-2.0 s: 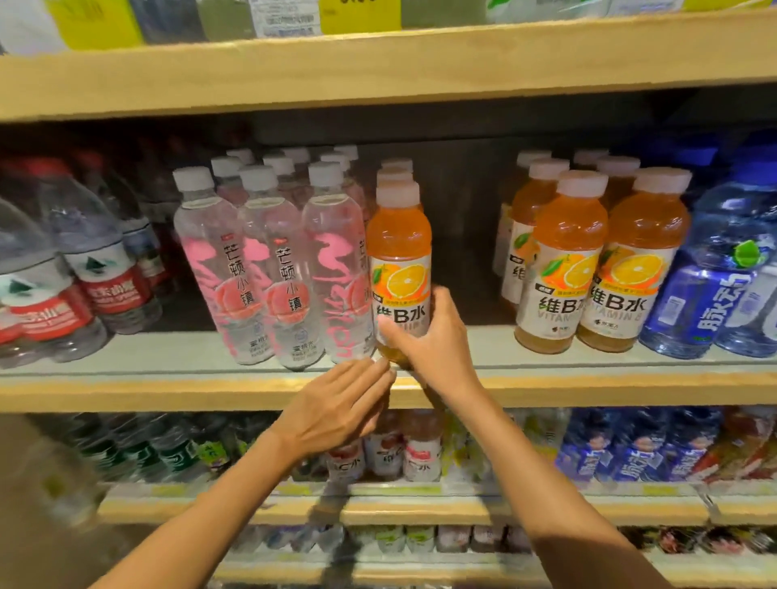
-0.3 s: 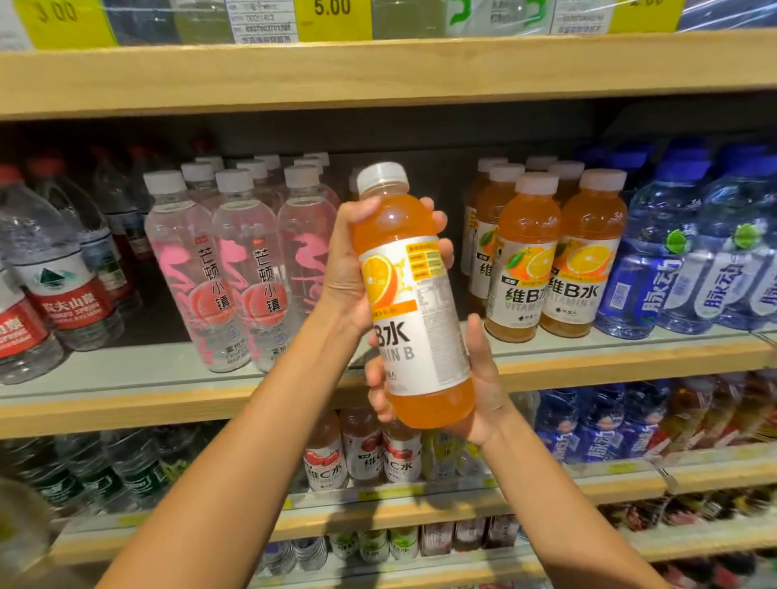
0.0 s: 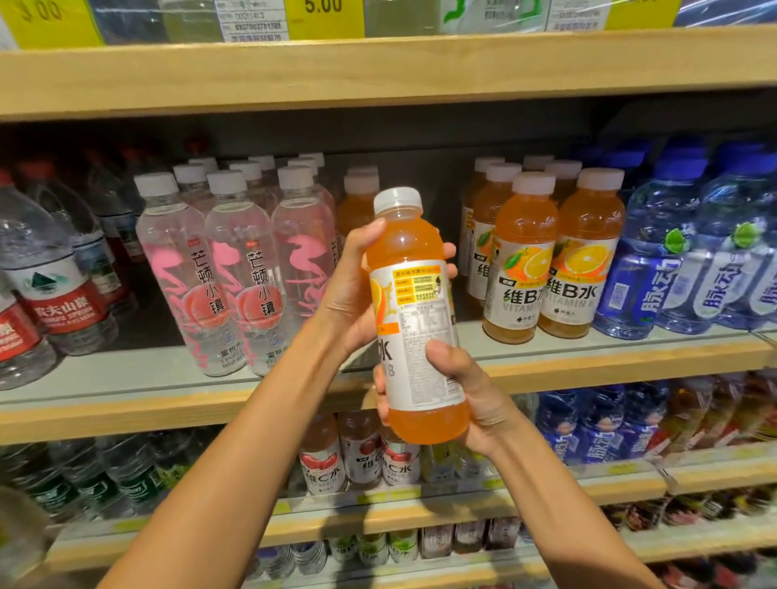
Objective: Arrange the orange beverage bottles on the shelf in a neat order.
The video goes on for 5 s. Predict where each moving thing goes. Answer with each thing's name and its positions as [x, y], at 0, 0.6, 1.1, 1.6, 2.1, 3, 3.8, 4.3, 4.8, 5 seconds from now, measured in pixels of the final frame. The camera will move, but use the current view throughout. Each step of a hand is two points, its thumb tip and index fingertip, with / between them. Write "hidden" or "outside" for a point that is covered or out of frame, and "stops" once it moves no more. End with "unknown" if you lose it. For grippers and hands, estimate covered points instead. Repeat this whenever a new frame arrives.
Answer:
orange vitamin drink bottle: [414, 319] [408, 299] [403, 320] [416, 329] [415, 318] [418, 330] [440, 270] [428, 253] [424, 236] [427, 231]
left hand: [410, 226]/[451, 236] [435, 224]/[404, 233] [418, 249]/[430, 245] [415, 248]/[408, 258] [442, 240]/[416, 236] [408, 243]/[442, 249] [414, 374]/[398, 363] [409, 374]/[395, 366] [409, 373]/[396, 364] [396, 377]/[385, 360]
right hand: [414, 352]/[368, 350] [383, 347]/[427, 319] [401, 354]/[381, 337] [380, 371]/[409, 343] [382, 368]/[425, 319] [382, 371]/[392, 336] [410, 317]/[456, 283] [414, 310]/[448, 299] [412, 280]/[439, 267] [420, 291]/[440, 283]

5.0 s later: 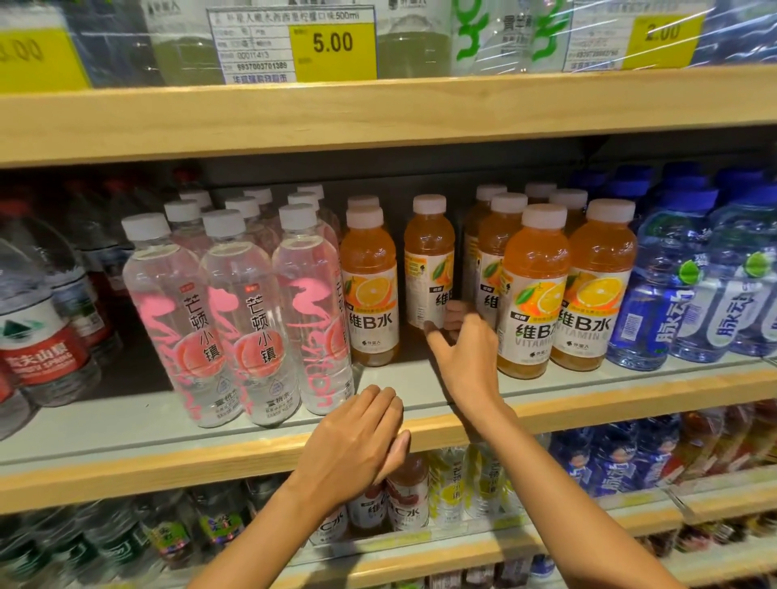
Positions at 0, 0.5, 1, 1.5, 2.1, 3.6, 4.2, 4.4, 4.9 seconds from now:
orange vitamin drink bottle: [370, 285] [370, 285] [412, 296] [408, 384] [415, 378] [423, 377] [434, 348] [426, 353] [443, 368]
left hand: [406, 421]/[393, 401] [401, 428]/[392, 400] [403, 427]/[392, 413] [408, 288]/[393, 280] [395, 274]/[413, 251] [415, 283]/[445, 282] [401, 273]/[412, 286] [440, 271]/[417, 277] [456, 283]/[459, 271]
right hand: [426, 324]/[446, 314] [347, 332]/[369, 306] [378, 334]/[408, 316] [378, 434]/[392, 367] [432, 395]/[348, 413] [442, 418]/[368, 426] [397, 413]/[427, 387] [402, 424]/[445, 380] [456, 434]/[410, 394]

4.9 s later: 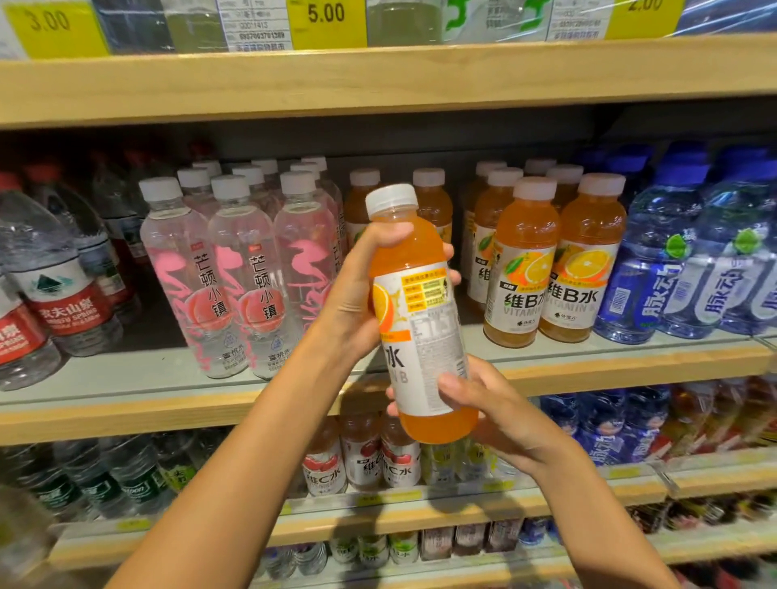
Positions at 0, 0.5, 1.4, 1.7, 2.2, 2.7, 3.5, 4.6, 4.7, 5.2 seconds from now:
orange vitamin drink bottle: [418, 316] [407, 333] [424, 268] [424, 253] [445, 245] stops
orange vitamin drink bottle: [364, 234] [364, 234] [364, 234] [364, 234] [364, 234] [364, 234] [368, 240] [419, 369] [430, 385] [463, 427]
left hand: [432, 239]/[443, 235] [403, 237]/[452, 251] [405, 388]/[395, 369] [406, 391]/[395, 372] [405, 392]/[395, 372] [395, 387]/[384, 373] [394, 384]/[383, 366] [448, 307]/[443, 302] [442, 310]/[462, 312] [460, 343]/[456, 356]
right hand: [429, 376]/[395, 348] [390, 395]/[384, 356] [396, 314]/[434, 300] [397, 293]/[435, 287] [435, 293]/[458, 287] [387, 291]/[395, 284] [338, 279]/[386, 256] [425, 376]/[409, 362] [461, 382]/[398, 384] [447, 452]/[428, 429]

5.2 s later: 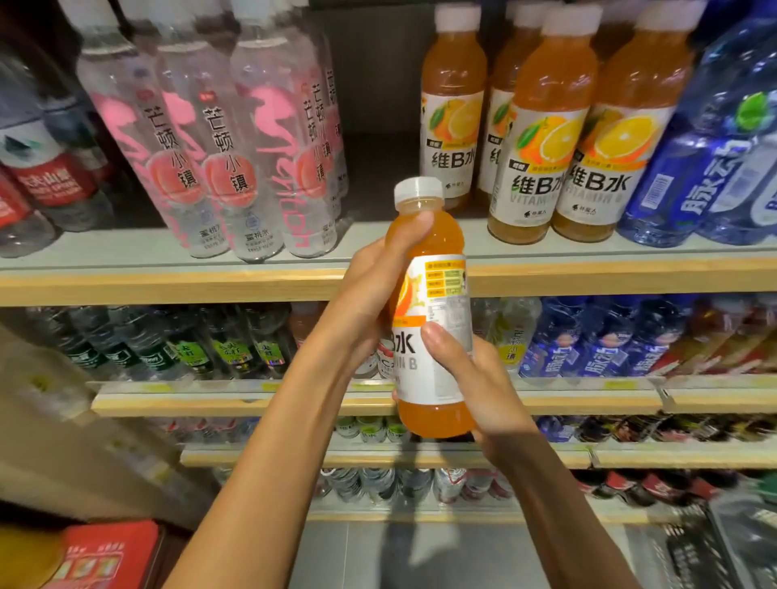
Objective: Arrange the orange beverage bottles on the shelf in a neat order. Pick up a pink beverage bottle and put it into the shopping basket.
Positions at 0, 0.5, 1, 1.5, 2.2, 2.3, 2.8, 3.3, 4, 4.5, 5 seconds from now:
orange vitamin drink bottle: [429, 308] [425, 316] [417, 266] [432, 258] [437, 234] [442, 229] [479, 158] [468, 152] [463, 137] stops
left hand: [445, 224]/[443, 244] [445, 234]/[438, 236] [405, 173]/[432, 202] [481, 174]/[443, 188] [449, 134]/[502, 141] [449, 129]/[493, 139] [409, 266]/[400, 252] [409, 272]/[400, 251] [409, 271]/[400, 252] [353, 278]/[354, 262] [262, 295]/[274, 260]
right hand: [413, 335]/[406, 317] [461, 324]/[394, 332] [414, 296]/[383, 296] [402, 312]/[435, 298] [407, 288]/[399, 259] [410, 285]/[413, 247] [424, 205]/[476, 163] [427, 237]/[497, 193] [439, 214]/[499, 175] [425, 234]/[437, 211] [268, 201]/[320, 177]

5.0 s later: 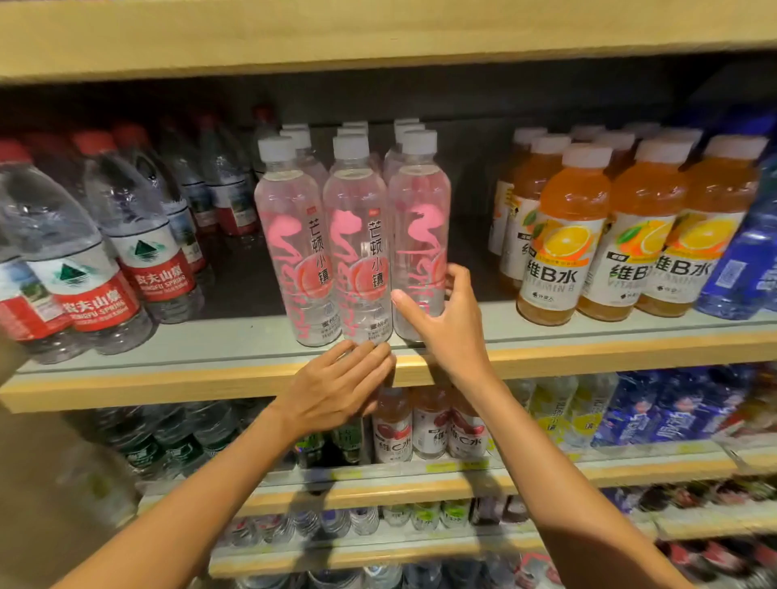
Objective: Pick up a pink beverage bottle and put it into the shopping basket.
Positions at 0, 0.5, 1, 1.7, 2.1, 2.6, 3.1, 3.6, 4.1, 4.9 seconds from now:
pink peach water bottle: [420, 238] [479, 252] [466, 323] [383, 384] [365, 411] [399, 358] [379, 374] [374, 390] [486, 262] [485, 245]
left hand: [382, 382]/[388, 346] [380, 375]/[385, 346] [370, 339]/[380, 332] [424, 280]/[427, 275] [374, 284]/[444, 283] [370, 243]/[399, 259] [405, 278]/[399, 274] [362, 280]/[431, 266] [431, 339]/[429, 326] [436, 368]/[434, 337]
right hand: [393, 293]/[431, 269] [436, 287]/[461, 278] [440, 372]/[446, 343] [400, 403]/[374, 362] [393, 421]/[308, 450] [383, 411]/[390, 376] [373, 438]/[375, 380] [358, 449]/[351, 410] [437, 319]/[468, 287] [456, 309]/[506, 281]

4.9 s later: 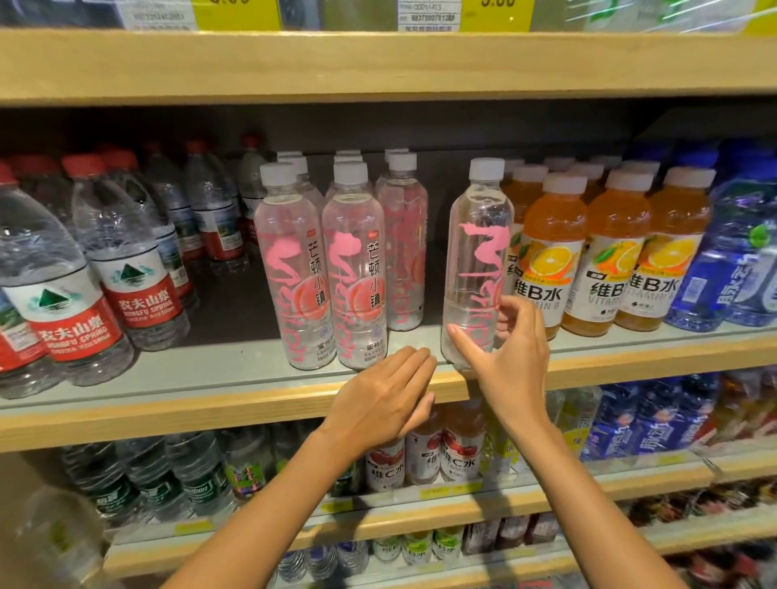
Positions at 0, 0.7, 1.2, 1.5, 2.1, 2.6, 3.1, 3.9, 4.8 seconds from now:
pink peach water bottle: [476, 265] [462, 232] stops
pink peach water bottle: [403, 242] [403, 242] [403, 242] [403, 241] [448, 239] [427, 345] [452, 395] [445, 345] [447, 415]
left hand: [432, 387]/[428, 356] [431, 384]/[426, 352] [431, 384]/[425, 356] [431, 385]/[425, 355] [418, 349]/[423, 343] [434, 212]/[418, 221] [431, 235]/[435, 224] [447, 236]/[428, 247] [421, 258]/[460, 258]
right hand: [451, 327]/[496, 299] [460, 301]/[468, 295] [392, 289]/[423, 295] [384, 299]/[405, 292] [410, 286]/[432, 275] [386, 406]/[398, 336] [461, 384]/[350, 419] [403, 408]/[453, 358] [403, 451]/[391, 404]

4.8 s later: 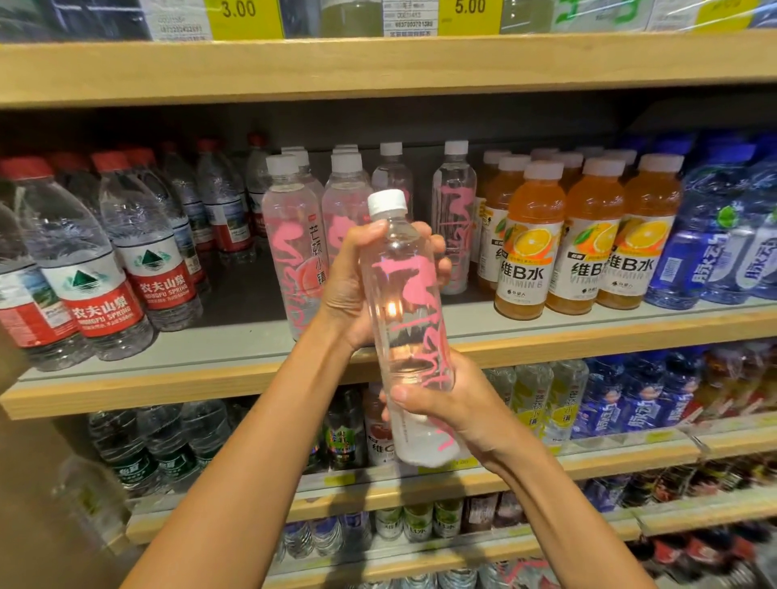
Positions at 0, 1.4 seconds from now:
pink peach water bottle: [410, 329] [468, 239]
left hand: [402, 228]/[440, 232] [421, 356]/[414, 334]
right hand: [391, 398]/[383, 365] [450, 291]/[487, 265]

